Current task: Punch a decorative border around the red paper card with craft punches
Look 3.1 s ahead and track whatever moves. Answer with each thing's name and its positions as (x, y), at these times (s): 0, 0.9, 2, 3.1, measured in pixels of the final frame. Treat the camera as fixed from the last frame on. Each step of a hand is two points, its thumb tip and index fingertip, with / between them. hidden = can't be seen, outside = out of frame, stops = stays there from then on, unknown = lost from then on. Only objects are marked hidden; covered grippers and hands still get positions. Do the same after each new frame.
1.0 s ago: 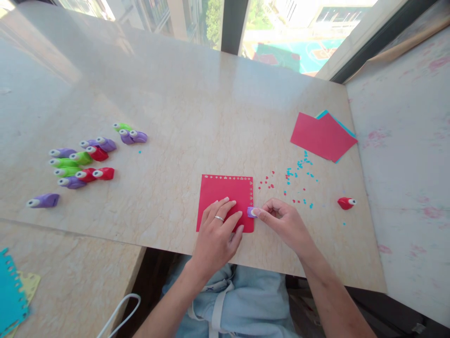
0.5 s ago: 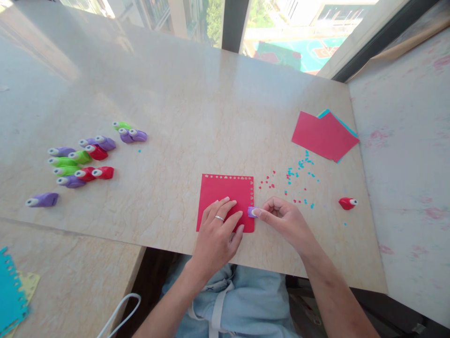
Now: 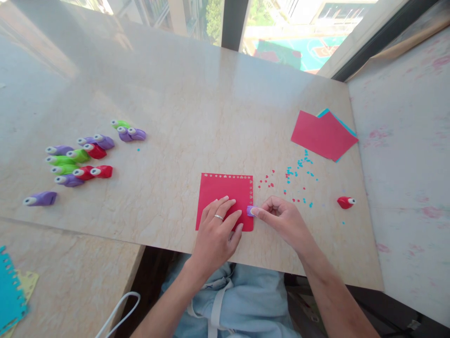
purple craft punch: (251, 211) (251, 211) (253, 216) (317, 224)
right hand: (252, 209)/(263, 216) (251, 208)/(266, 219) (249, 222)/(251, 212) (315, 228)/(316, 219)

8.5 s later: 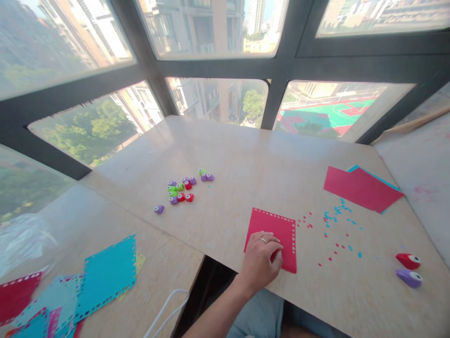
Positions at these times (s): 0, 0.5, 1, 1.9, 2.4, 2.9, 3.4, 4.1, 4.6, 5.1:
purple craft punch: (210, 177) (210, 177) (210, 177) (210, 177) (210, 177) (210, 177) (210, 177) (210, 177) (212, 178) (218, 185)
left hand: (280, 252)/(286, 251) (279, 250)/(287, 250) (279, 247)/(285, 248) (281, 252)/(286, 250) (215, 211)/(213, 201) (197, 208)/(190, 195) (202, 203)/(192, 194) (197, 198)/(196, 189) (214, 184)/(212, 174) (219, 187)/(216, 180)

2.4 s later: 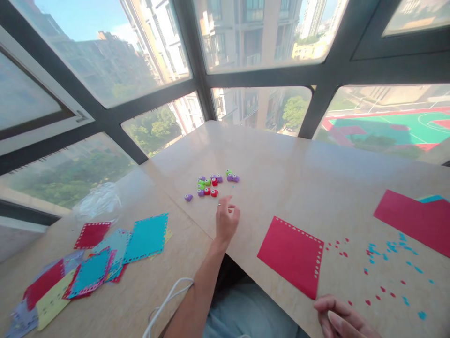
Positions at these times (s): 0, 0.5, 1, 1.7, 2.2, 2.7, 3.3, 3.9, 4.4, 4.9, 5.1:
purple craft punch: (236, 178) (236, 178) (236, 178) (236, 178) (238, 178) (243, 186) (301, 250) (323, 299) (345, 304) (331, 286) (331, 286)
left hand: (236, 209)/(235, 199) (220, 203)/(216, 190) (225, 199)/(217, 190) (221, 194)/(222, 185) (239, 184)/(238, 175) (243, 188)/(242, 182) (296, 256)/(303, 242) (316, 299)/(328, 287) (311, 300)/(321, 277) (298, 281)/(318, 274) (296, 282)/(318, 276)

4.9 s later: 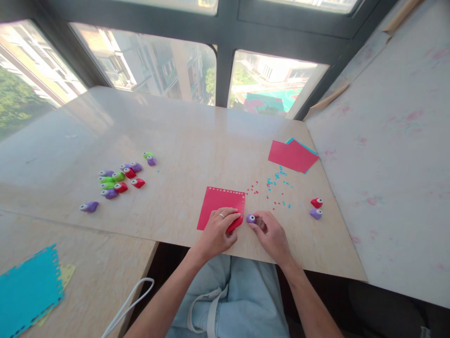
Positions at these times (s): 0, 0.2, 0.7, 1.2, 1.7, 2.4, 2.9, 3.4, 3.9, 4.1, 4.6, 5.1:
left hand: (232, 230)/(242, 217) (230, 231)/(242, 218) (238, 233)/(242, 229) (241, 235)/(244, 231) (242, 234)/(245, 231) (242, 235)/(242, 238) (243, 236)/(242, 240) (250, 243)/(246, 238) (232, 215)/(236, 205) stops

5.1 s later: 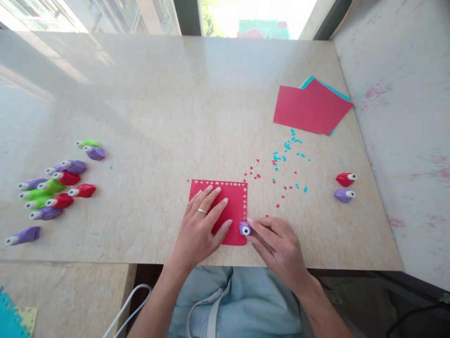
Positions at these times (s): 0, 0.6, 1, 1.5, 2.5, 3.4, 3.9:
purple craft punch: (245, 229) (246, 229) (246, 229) (245, 235) (243, 247) stops
right hand: (253, 235)/(245, 221) (252, 235)/(245, 221) (251, 236)/(247, 221) (254, 229)/(260, 239) (242, 233)/(257, 235) (245, 232)/(262, 235) (246, 231)/(259, 233)

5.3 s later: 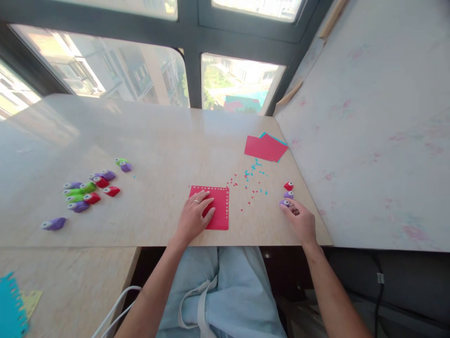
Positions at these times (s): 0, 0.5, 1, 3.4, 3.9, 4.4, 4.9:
red craft punch: (91, 198) (91, 198) (91, 198) (91, 198) (96, 201) (106, 204) (116, 203)
left hand: (212, 208)/(214, 200) (211, 206)/(214, 200) (209, 209)/(213, 203) (93, 215)/(80, 199) (104, 210)/(104, 198) (104, 210)/(104, 204) (118, 208)/(112, 203)
right hand: (282, 204)/(284, 200) (275, 207)/(274, 206) (263, 209)/(261, 209) unknown

